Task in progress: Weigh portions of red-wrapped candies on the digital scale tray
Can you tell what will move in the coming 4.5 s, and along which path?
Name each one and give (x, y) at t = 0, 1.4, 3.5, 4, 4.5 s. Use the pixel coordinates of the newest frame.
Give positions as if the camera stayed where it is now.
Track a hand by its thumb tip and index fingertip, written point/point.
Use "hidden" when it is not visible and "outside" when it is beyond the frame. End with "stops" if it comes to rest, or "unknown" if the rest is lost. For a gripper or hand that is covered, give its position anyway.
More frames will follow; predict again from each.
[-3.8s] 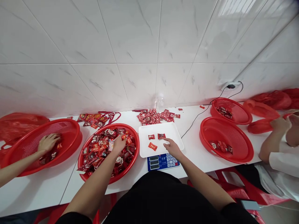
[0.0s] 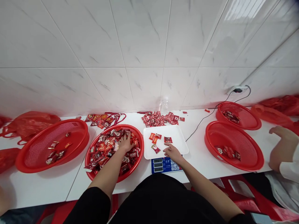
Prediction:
left hand: (134, 144)/(129, 133) (130, 142)/(132, 140) unknown
right hand: (165, 150)/(164, 144) (164, 155)/(163, 151) (156, 148)/(159, 138) (156, 146)/(159, 137) (160, 143)/(159, 139)

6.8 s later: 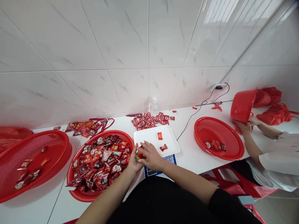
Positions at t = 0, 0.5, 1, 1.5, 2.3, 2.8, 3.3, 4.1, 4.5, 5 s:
handful of red-wrapped candies: (140, 154) (131, 153) (131, 156) (148, 145) (159, 144) (165, 140) (209, 134) (206, 140) stops
handful of red-wrapped candies: hidden hidden hidden hidden hidden hidden hidden hidden (116, 151) (145, 147)
left hand: (140, 145)/(145, 144) (125, 147)/(133, 144) (127, 150)/(133, 147) (143, 138)/(144, 137) (155, 136)/(155, 132) (152, 139)/(151, 134) (126, 150)/(123, 146) (127, 159)/(129, 151) (119, 152)/(119, 148) (143, 144)/(141, 139)
right hand: (138, 162)/(137, 148) (154, 143)/(156, 136) (152, 147)/(152, 146) (152, 135)/(148, 137) (160, 135)/(150, 137) (172, 133)/(162, 133) (219, 133)/(210, 127) (159, 148)/(157, 144) (162, 148)/(160, 146) (162, 148)/(160, 146)

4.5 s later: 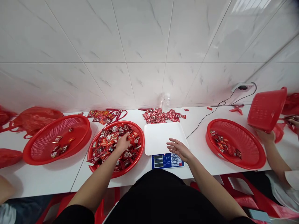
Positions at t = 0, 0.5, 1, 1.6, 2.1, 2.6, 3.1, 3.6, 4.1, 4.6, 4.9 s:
handful of red-wrapped candies: (129, 138) (156, 138) (160, 137) stops
left hand: (130, 140)/(131, 136) (153, 135)/(151, 131) (137, 149)/(138, 140) (138, 146)/(140, 141) (136, 147)/(136, 146) (134, 137)/(133, 137) (152, 137)/(152, 132) (139, 135)/(140, 130) (138, 142)/(139, 141) (138, 141)/(137, 135) (137, 140)/(139, 139)
right hand: (171, 142)/(169, 140) (171, 142)/(169, 140) (162, 144)/(161, 141) (161, 144)/(160, 142) (164, 144)/(162, 142) (164, 145)/(162, 143) (167, 142)/(165, 140) (165, 143)/(164, 138) (164, 145)/(163, 139) stops

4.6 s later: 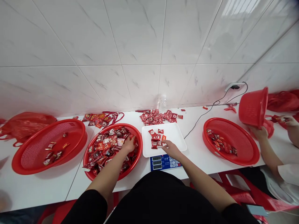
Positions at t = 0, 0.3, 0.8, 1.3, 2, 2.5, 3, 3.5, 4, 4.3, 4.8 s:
handful of red-wrapped candies: (157, 139) (157, 139) (157, 139) (158, 135) (160, 136) (160, 136) (160, 136) (158, 136) (156, 134) (161, 136) (198, 138)
left hand: (135, 144)/(135, 137) (134, 142)/(136, 141) (151, 142)/(154, 137) (134, 141)/(136, 138) (134, 146)/(136, 142) (130, 140)/(132, 137) (129, 139)/(132, 137) (150, 138)/(151, 130) (151, 139)/(153, 133) (135, 140)/(137, 136) (134, 148)/(132, 141)
right hand: (162, 147)/(161, 142) (164, 147)/(162, 142) (162, 145)/(162, 137) (152, 145)/(151, 136) (157, 150)/(157, 142) (159, 157)/(160, 149) (169, 151)/(168, 143) (161, 147)/(161, 134) (156, 142)/(155, 136) (158, 137)/(158, 137) (201, 131)/(199, 135)

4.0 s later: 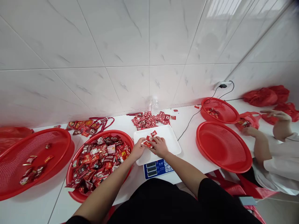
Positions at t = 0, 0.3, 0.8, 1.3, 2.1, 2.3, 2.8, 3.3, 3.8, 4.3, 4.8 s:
handful of red-wrapped candies: (149, 141) (154, 142) (192, 141) (197, 144) (207, 150) stops
pair of red-wrapped candies: hidden (149, 142) (149, 142) (149, 142) (162, 144) (191, 137) (206, 139) stops
handful of red-wrapped candies: hidden hidden hidden hidden hidden hidden hidden (118, 149) (118, 149) (151, 148) (151, 148)
left hand: (144, 146)/(146, 139) (127, 150)/(129, 145) (127, 158)/(125, 149) (130, 155)/(127, 145) (125, 153)/(124, 146) (126, 152)/(122, 143) (128, 156)/(125, 146) (121, 152)/(122, 147) (119, 149)/(121, 145) (131, 147)/(130, 143) (125, 152)/(126, 146)
right hand: (150, 149)/(149, 142) (152, 144)/(151, 143) (195, 134)/(193, 137) (201, 132)/(204, 131) (162, 144)/(161, 143) (188, 136)/(189, 134) (186, 140)/(188, 134) (167, 149)/(164, 145) (166, 150)/(163, 147) stops

